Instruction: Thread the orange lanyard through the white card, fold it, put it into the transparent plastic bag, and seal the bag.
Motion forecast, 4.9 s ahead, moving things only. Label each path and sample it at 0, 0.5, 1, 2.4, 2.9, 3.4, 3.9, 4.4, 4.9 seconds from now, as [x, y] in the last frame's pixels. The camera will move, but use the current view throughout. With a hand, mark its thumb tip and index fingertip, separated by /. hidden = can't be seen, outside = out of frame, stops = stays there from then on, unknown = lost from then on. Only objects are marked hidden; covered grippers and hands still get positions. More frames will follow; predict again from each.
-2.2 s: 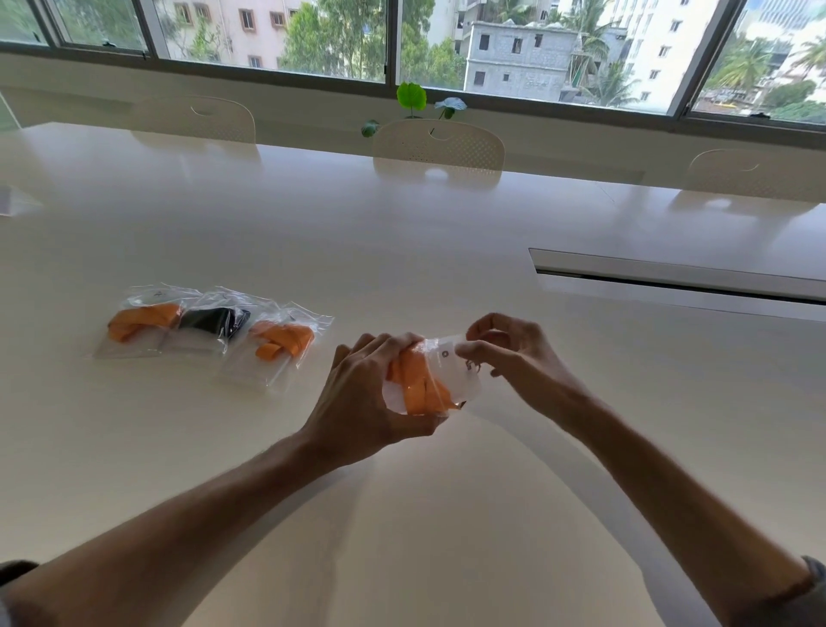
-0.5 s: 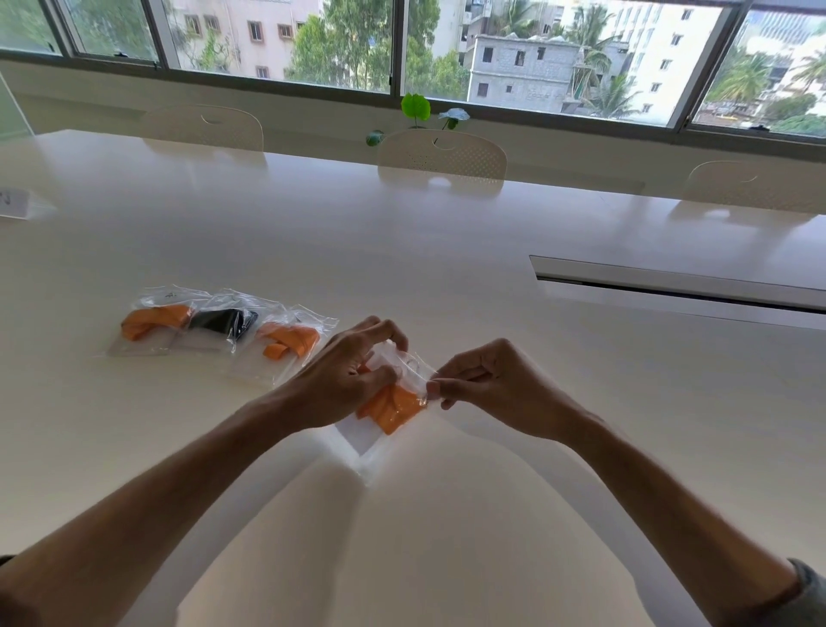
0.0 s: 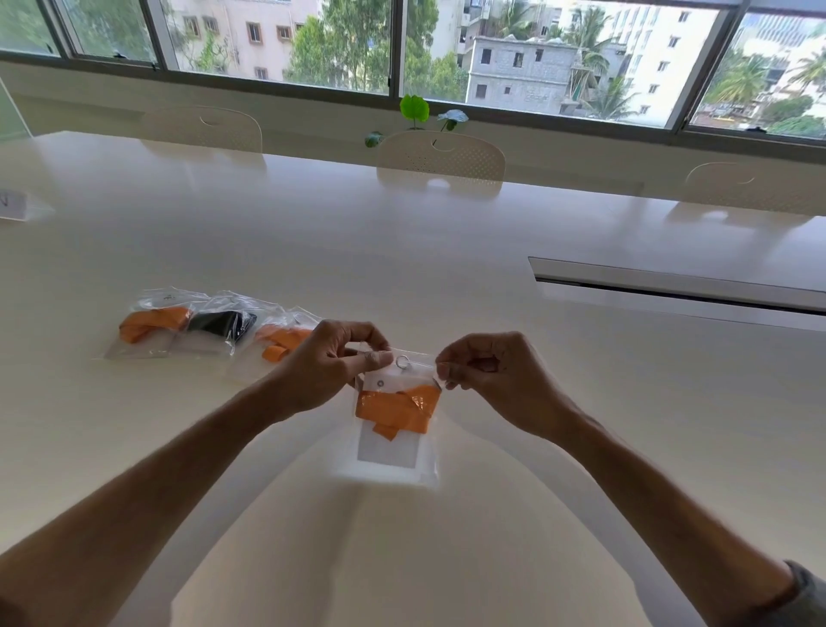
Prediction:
clear bag with orange lanyard and card: [396, 414] [396, 403] [405, 408] [415, 394] [412, 396] [414, 400] [390, 394] [366, 371] [360, 352]
left hand: [390, 355]/[388, 365] [387, 345]/[390, 354] [393, 348]/[398, 355] [378, 335]/[380, 341] [379, 335]/[385, 339] [383, 339]/[385, 346] [361, 340]/[363, 349] [344, 329]/[339, 323] [389, 377]/[343, 325]
right hand: [440, 371]/[438, 368] [447, 358]/[446, 366] [446, 359]/[447, 366] [453, 348]/[458, 357] [450, 351]/[454, 360] [454, 350]/[451, 363] [425, 378]/[440, 346] [358, 424]/[390, 323] [347, 408]/[368, 314]

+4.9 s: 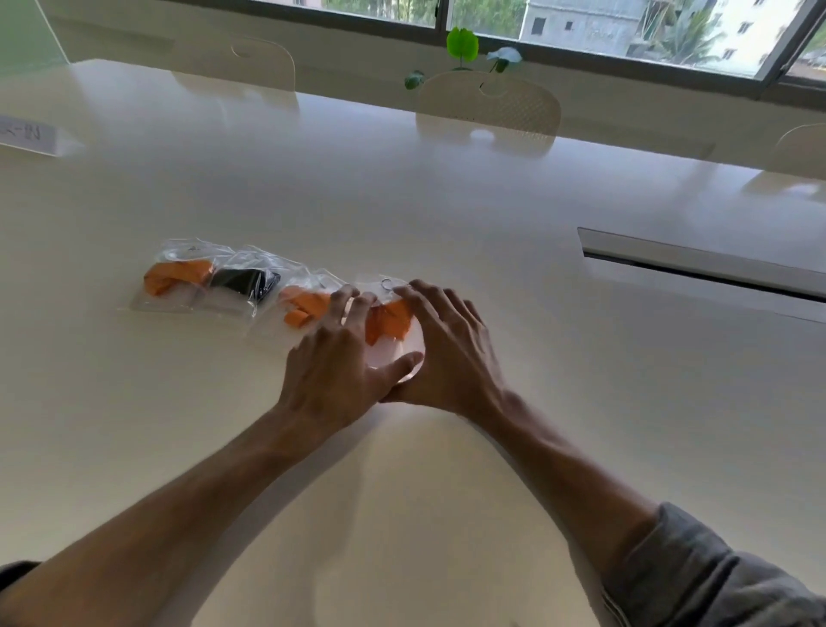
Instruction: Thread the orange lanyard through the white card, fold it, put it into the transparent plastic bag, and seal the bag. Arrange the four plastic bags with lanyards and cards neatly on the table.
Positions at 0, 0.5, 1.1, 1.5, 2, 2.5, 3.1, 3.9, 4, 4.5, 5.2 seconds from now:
clear bag with orange lanyard and card: [386, 326] [273, 269] [226, 311] [136, 293] hidden hidden hidden hidden hidden hidden hidden
clear bag with orange lanyard and card: [302, 309] [302, 309] [235, 271] [150, 302] [139, 297] [119, 289] hidden hidden hidden hidden hidden
clear bag with black lanyard and card: [241, 284] hidden hidden hidden [240, 270] [176, 236] [45, 281] hidden hidden hidden outside
clear bag with orange lanyard and card: [176, 278] [176, 278] [176, 278] [176, 278] [176, 278] [176, 278] [176, 278] outside outside outside outside
left hand: [415, 356]/[369, 294] [292, 301]/[263, 247] [254, 342]/[221, 264] [209, 371]/[163, 235] [187, 335]/[166, 247] [187, 319]/[110, 223] [106, 329]/[81, 235] outside outside outside outside
right hand: [368, 385]/[397, 284] [292, 364]/[336, 268] [244, 320]/[300, 245] [162, 346]/[202, 284] [232, 261]/[279, 268] [193, 220]/[231, 213] [162, 228]/[203, 237] outside/[0, 201] outside/[10, 198] outside outside

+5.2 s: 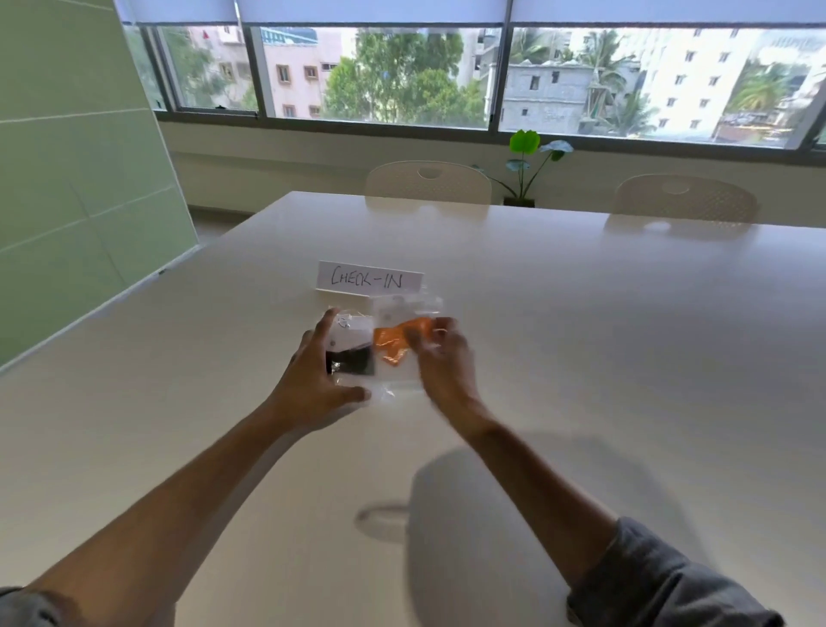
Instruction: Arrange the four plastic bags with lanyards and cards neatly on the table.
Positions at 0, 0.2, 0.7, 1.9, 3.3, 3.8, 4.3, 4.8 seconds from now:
clear bag with orange lanyard and card: hidden hidden hidden [315, 327] [292, 326] stops
clear bag with orange lanyard and card: hidden hidden hidden [343, 327] [360, 337] stops
clear bag with black lanyard and card: [351, 359] [343, 342] [361, 323] [409, 343] [409, 343] [409, 343] [414, 345] [426, 343]
clear bag with orange lanyard and card: [407, 340] [463, 337] [465, 343] [465, 343] [482, 349] [486, 351] [505, 355] [505, 355]
left hand: [371, 395]/[340, 306] [369, 382]/[332, 294] [362, 333]/[347, 280] [306, 321]/[313, 316] [335, 362]/[337, 322] [336, 363]/[334, 316] [339, 361]/[343, 324] [338, 353]/[342, 317]
right hand: [413, 324]/[414, 325] [468, 331]/[479, 333] [370, 332]/[391, 317] [326, 365]/[348, 325] [478, 366]/[487, 340] [474, 370]/[485, 339] [405, 379]/[412, 345] [430, 362]/[459, 329]

